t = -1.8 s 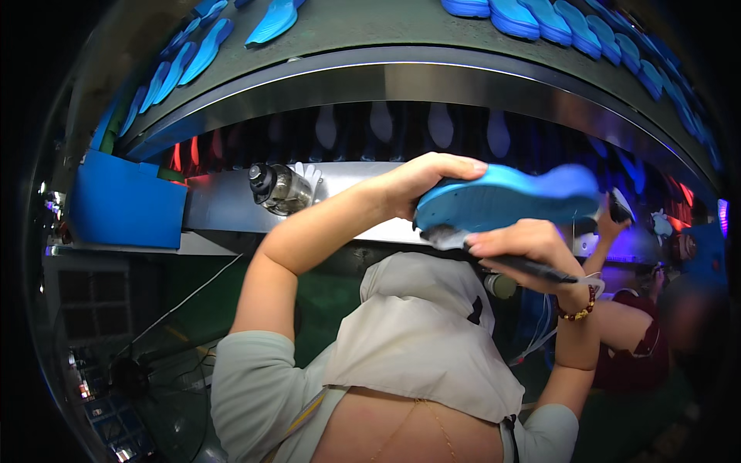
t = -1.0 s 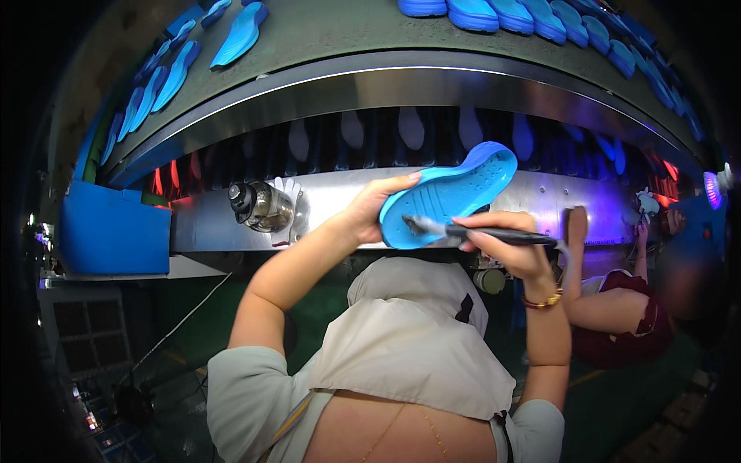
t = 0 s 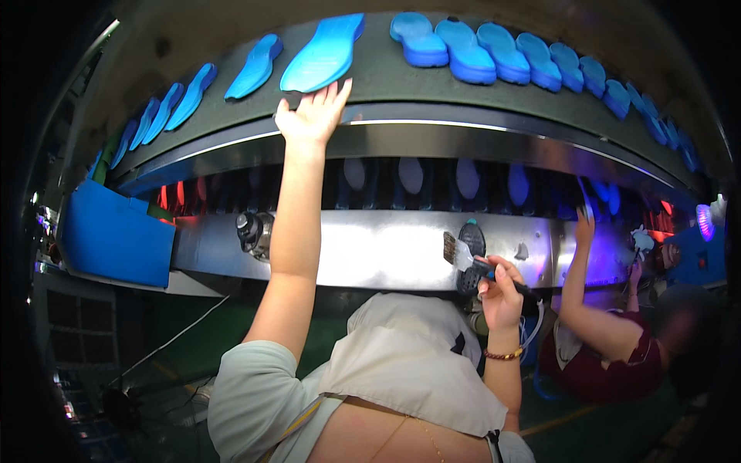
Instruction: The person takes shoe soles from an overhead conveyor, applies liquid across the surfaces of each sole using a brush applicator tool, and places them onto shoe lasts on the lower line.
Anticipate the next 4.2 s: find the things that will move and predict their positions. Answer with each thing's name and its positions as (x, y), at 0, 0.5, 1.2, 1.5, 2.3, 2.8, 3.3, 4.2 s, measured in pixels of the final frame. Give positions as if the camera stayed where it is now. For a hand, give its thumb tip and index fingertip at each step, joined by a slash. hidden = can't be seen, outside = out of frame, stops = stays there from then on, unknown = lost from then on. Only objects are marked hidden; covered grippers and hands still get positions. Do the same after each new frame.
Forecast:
black-handled brush applicator: (489, 271) (505, 278) (513, 284) (515, 298) (547, 254) (497, 207) (474, 269) (488, 264)
blue shoe sole: (322, 54) (308, 62) stops
blue shoe sole: (417, 37) (417, 37) (481, 66) (503, 61) (434, 143) (445, 241) (421, 230) (407, 197)
left hand: (284, 98)/(317, 76) (488, 87)/(462, 43) (463, 69)/(475, 55) (519, 86)/(529, 73) (400, 200)/(408, 175) (401, 214)/(465, 225) (375, 208)/(437, 213) (348, 194)/(431, 182)
right hand: (500, 268)/(490, 258) (512, 276)/(505, 268) (521, 285)/(514, 278) (520, 294)/(514, 288) (548, 255)/(546, 242) (492, 206)/(487, 197) (466, 276)/(461, 262) (473, 274)/(467, 258)

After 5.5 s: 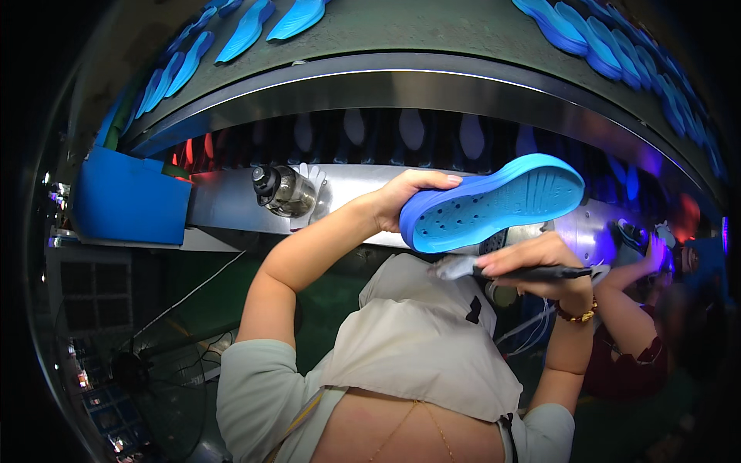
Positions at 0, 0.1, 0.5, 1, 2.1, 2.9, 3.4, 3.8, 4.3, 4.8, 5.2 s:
black-handled brush applicator: (515, 271) (513, 254) (519, 265) (509, 229) (507, 246) (532, 251) (546, 294) (539, 322) (555, 284) (559, 242) (478, 265)
blue shoe sole: (492, 206) (489, 217) (463, 222) (418, 167) (408, 143) (510, 142) (562, 237) (533, 265) (521, 242) (504, 223) (474, 206)
left hand: (456, 176)/(482, 189) (463, 188)/(476, 210) (444, 192)/(456, 208) (352, 138)/(420, 128) (347, 104)/(429, 98) (452, 144)/(489, 139) (533, 192)/(542, 211) (533, 234)/(522, 244) (512, 212)/(506, 220) (474, 199)/(491, 212) (442, 189)/(465, 196)
right hand: (497, 281)/(488, 266) (504, 266)/(496, 252) (510, 275)/(503, 263) (498, 236)/(496, 216) (499, 257)/(493, 238) (517, 258)/(519, 240) (532, 293)/(535, 282) (527, 315)/(523, 304) (547, 287)/(544, 275) (553, 239)/(551, 228) (467, 261)/(470, 244)

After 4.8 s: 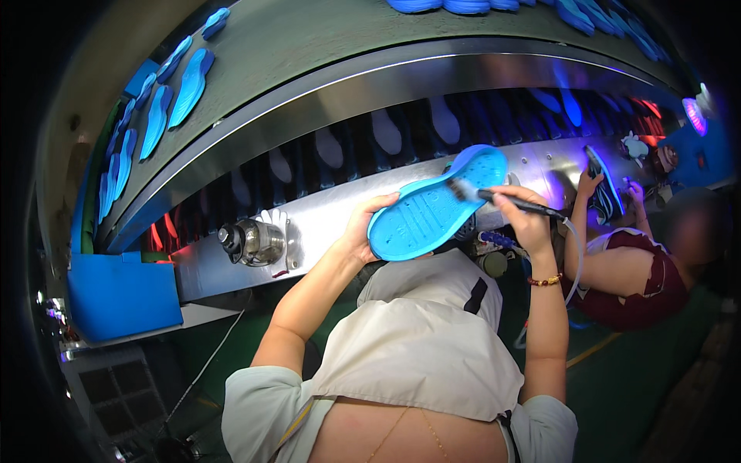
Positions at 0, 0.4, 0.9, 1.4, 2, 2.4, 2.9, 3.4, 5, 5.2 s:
black-handled brush applicator: (505, 200) (427, 254) (463, 224) (490, 219) (519, 185) (440, 152) (414, 225) (424, 204) (465, 238) (471, 252)
blue shoe sole: (438, 205) (397, 201) (220, 63) stops
blue shoe sole: (413, 3) (413, 3) (413, 3) (390, 2) (328, 100) (381, 181) (370, 187) (390, 194) (424, 138) (451, 187)
left hand: (398, 194)/(426, 198) (367, 197)/(396, 193) (204, 104)/(237, 70) (396, 14)/(385, 8) (301, 191)/(327, 156) (328, 188)/(406, 159) (327, 185)/(383, 162) (329, 181)/(395, 160) (368, 164)/(405, 151) (402, 167)/(438, 180)
right hand: (497, 199)/(492, 189) (415, 255)/(412, 237) (453, 227)/(449, 209) (488, 220)/(485, 207) (522, 189)/(518, 172) (442, 153)/(433, 142) (403, 226)/(400, 217) (415, 216)/(403, 201) (461, 250)/(448, 234) (462, 263)/(450, 250)

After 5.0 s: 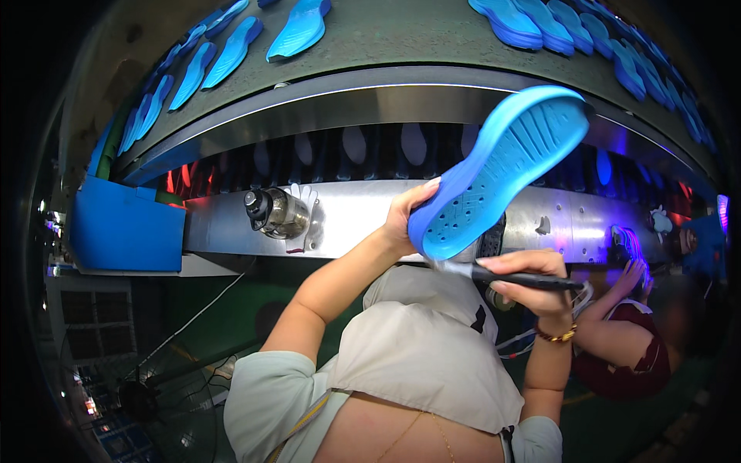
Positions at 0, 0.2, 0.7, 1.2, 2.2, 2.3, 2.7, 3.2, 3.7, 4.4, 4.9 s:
black-handled brush applicator: (505, 277) (508, 291) (516, 272) (517, 281) (490, 251) (489, 270) (479, 258) (492, 248) (494, 251) (530, 247) (506, 216)
blue shoe sole: (496, 171) (505, 226) (469, 231) (418, 184) (410, 165) (410, 162) (443, 132) (445, 113) (486, 181) (461, 208) (472, 194)
left hand: (434, 179)/(471, 176) (466, 192)/(490, 213) (441, 204)/(456, 223) (359, 146)/(431, 158) (352, 140)/(425, 127) (352, 137)/(426, 125) (389, 162)/(433, 143) (388, 144)/(420, 129) (451, 156)/(475, 171) (437, 179)/(449, 196) (429, 178)/(454, 184)
right hand: (497, 286)/(491, 268) (496, 299)/(490, 285) (510, 282)/(504, 269) (507, 290)/(509, 268) (484, 262)/(483, 242) (481, 274)/(477, 256) (479, 264)/(477, 246) (486, 249)/(479, 234) (490, 262)/(480, 250) (518, 250)/(509, 236) (503, 217)/(494, 211)

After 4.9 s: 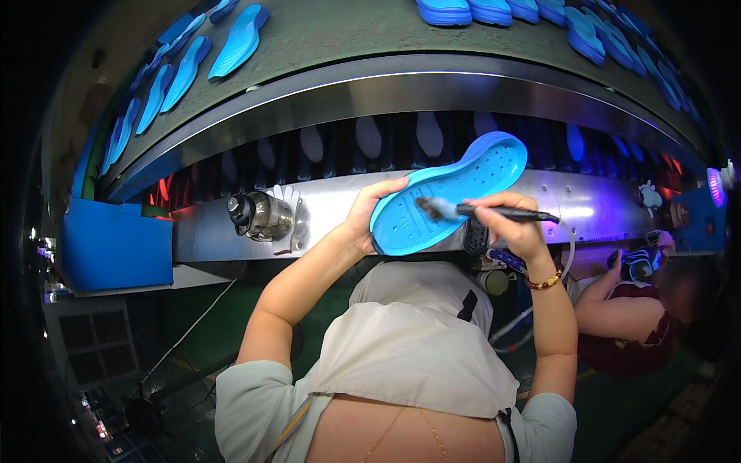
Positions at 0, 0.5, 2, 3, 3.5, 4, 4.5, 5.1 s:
black-handled brush applicator: (489, 212) (472, 266) (543, 229) (517, 192) (519, 227) (512, 260) (506, 248) (512, 239)
blue shoe sole: (449, 194) (435, 181) (342, 14) stops
blue shoe sole: (442, 8) (442, 8) (431, 192) (477, 219) (475, 195) (449, 144) (469, 145) (488, 142)
left hand: (405, 178)/(433, 181) (369, 167)/(401, 169) (379, 197)/(438, 191) (415, 186)/(486, 203) (394, 167)/(473, 169) (353, 145)/(447, 128) (350, 138)/(435, 123) (359, 121)/(439, 107)
right hand: (485, 212)/(476, 207) (469, 264)/(461, 250) (540, 230)/(536, 213) (507, 197)/(504, 183) (501, 243)/(497, 226) (501, 262)/(498, 245) (495, 255)/(493, 238) (502, 245)/(501, 225)

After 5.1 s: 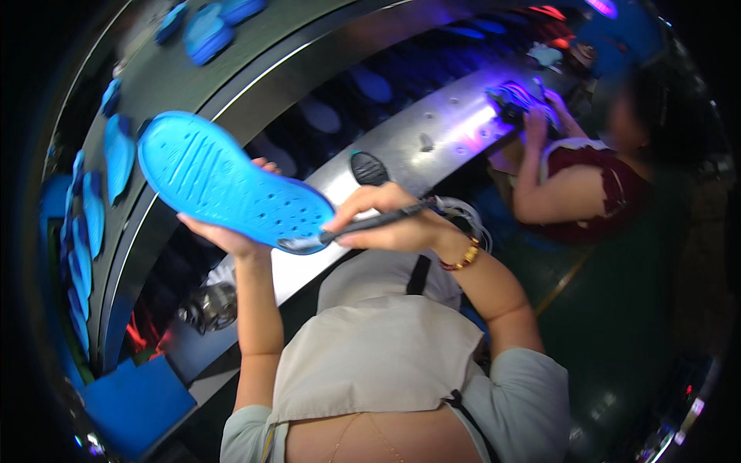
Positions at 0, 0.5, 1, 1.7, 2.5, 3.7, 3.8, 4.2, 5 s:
black-handled brush applicator: (359, 226) (365, 241) (377, 238) (400, 234) (347, 234) (336, 238) (341, 228) (335, 237) (387, 249)
blue shoe sole: (232, 188) (283, 142) (347, 192) (325, 224) (295, 215) (237, 163) (229, 165) (231, 157) (323, 236)
left hand: (181, 219)/(233, 152) (248, 204)/(288, 167) (294, 202)/(333, 196) (273, 220)/(308, 219) (234, 212)/(290, 172) (220, 215)/(238, 178) (212, 215)/(226, 179) (205, 209)/(219, 174) (291, 218)/(324, 212)
right hand: (351, 238)/(338, 221) (365, 254)/(347, 241) (377, 255)/(360, 248) (397, 244)/(382, 236) (343, 239)/(330, 230) (336, 241)/(323, 228) (334, 241)/(320, 232) (334, 237)/(316, 230) (380, 258)/(363, 256)

